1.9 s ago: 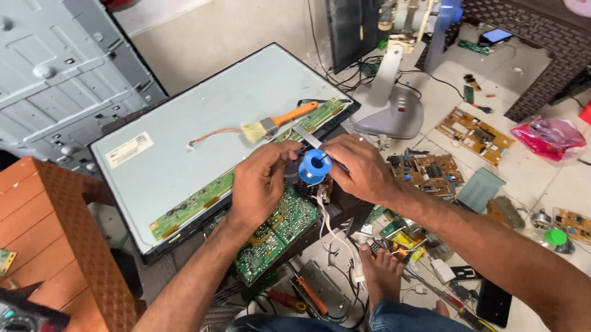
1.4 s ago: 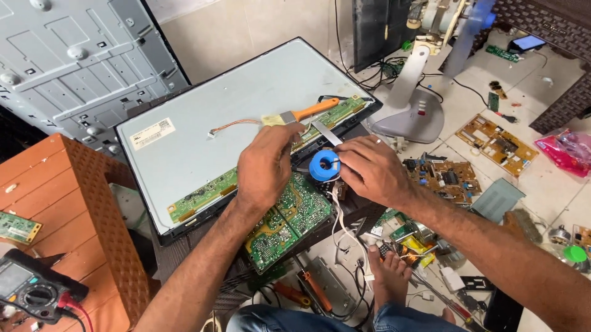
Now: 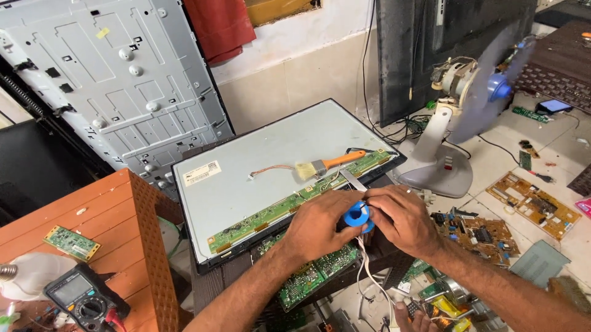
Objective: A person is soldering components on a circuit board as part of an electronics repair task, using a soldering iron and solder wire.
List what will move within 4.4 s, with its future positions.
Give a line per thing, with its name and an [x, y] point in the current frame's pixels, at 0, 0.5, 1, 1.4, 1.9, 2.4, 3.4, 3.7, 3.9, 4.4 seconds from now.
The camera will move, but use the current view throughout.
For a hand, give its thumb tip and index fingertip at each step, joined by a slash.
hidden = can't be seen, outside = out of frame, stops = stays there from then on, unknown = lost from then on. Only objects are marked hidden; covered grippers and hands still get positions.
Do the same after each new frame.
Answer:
blue spool of solder wire: [358, 217] [348, 212] [342, 216] [347, 214] [339, 208] [346, 206] [347, 207] [339, 205] [334, 209] [334, 208]
left hand: [367, 230]/[359, 200] [351, 214]/[362, 193] [341, 215]/[355, 196] [353, 216]/[356, 199] [344, 201]/[346, 194] [352, 200]/[352, 191] [352, 200]/[355, 194] [343, 202]/[347, 191] [338, 205]/[343, 195] [336, 208]/[342, 194]
right hand: [369, 206]/[366, 202] [375, 205]/[369, 179] [365, 211]/[360, 208] [361, 211]/[360, 213] [360, 205]/[356, 203] [367, 202]/[357, 201] [364, 191]/[360, 194] [357, 193]/[355, 193] [357, 196]/[355, 198] [355, 194]/[357, 193]

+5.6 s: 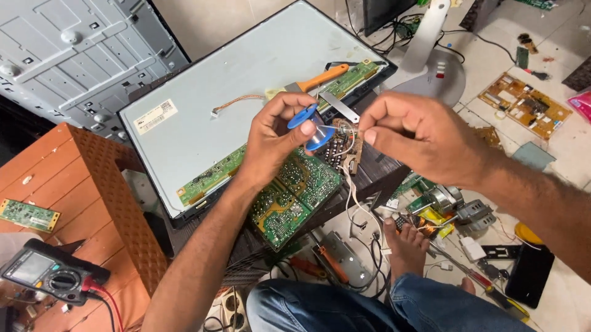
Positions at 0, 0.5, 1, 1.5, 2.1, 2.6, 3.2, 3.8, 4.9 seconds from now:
blue spool of solder wire: [311, 127] [303, 147] [279, 150] [266, 127] [277, 142] [270, 153] [283, 147] [281, 131] [288, 146]
left hand: [314, 127]/[313, 102] [311, 143]/[325, 130] [292, 144]/[299, 139] [288, 118]/[284, 113] [295, 132]/[298, 134] [292, 147]/[290, 151] [303, 148]/[307, 148] [307, 128]/[306, 123] [312, 144]/[311, 147]
right hand: [372, 136]/[362, 137] [369, 123]/[367, 118] [363, 94]/[360, 100] [364, 109]/[359, 107] [362, 115]/[358, 106] [349, 115]/[348, 77] [350, 111]/[342, 108] [366, 120]/[362, 122] [346, 133]/[347, 136]

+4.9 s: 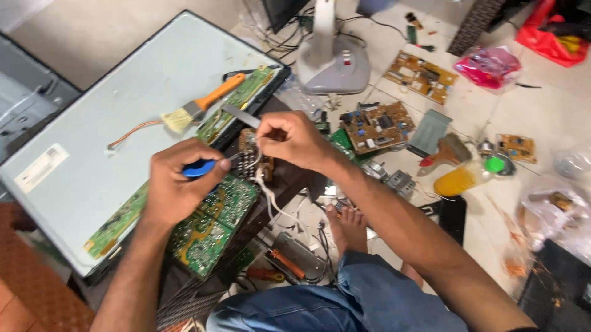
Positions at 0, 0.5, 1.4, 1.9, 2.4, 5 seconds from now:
blue spool of solder wire: [199, 171] [210, 174] [182, 159] [193, 159] [178, 146] hidden
left hand: [223, 163]/[222, 167] [234, 167]/[233, 167] [208, 145]/[208, 146] [208, 146]/[208, 141] [195, 132]/[193, 122] [184, 150]/[178, 165]
right hand: [257, 144]/[259, 146] [266, 133]/[267, 139] [280, 106]/[279, 104] [277, 109]/[276, 108] [287, 105]/[287, 103] [290, 266]/[284, 260]

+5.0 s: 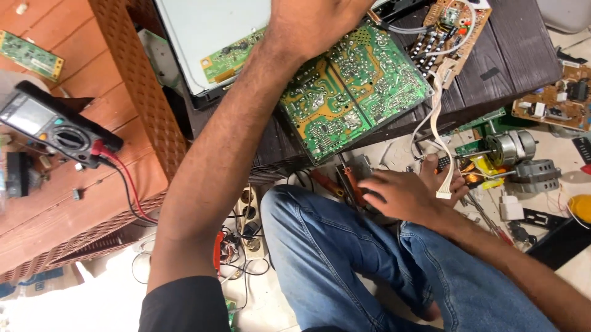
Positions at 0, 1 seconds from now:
left hand: outside/[339, 12] outside
right hand: [366, 195]/[362, 186] [425, 177]/[429, 173]

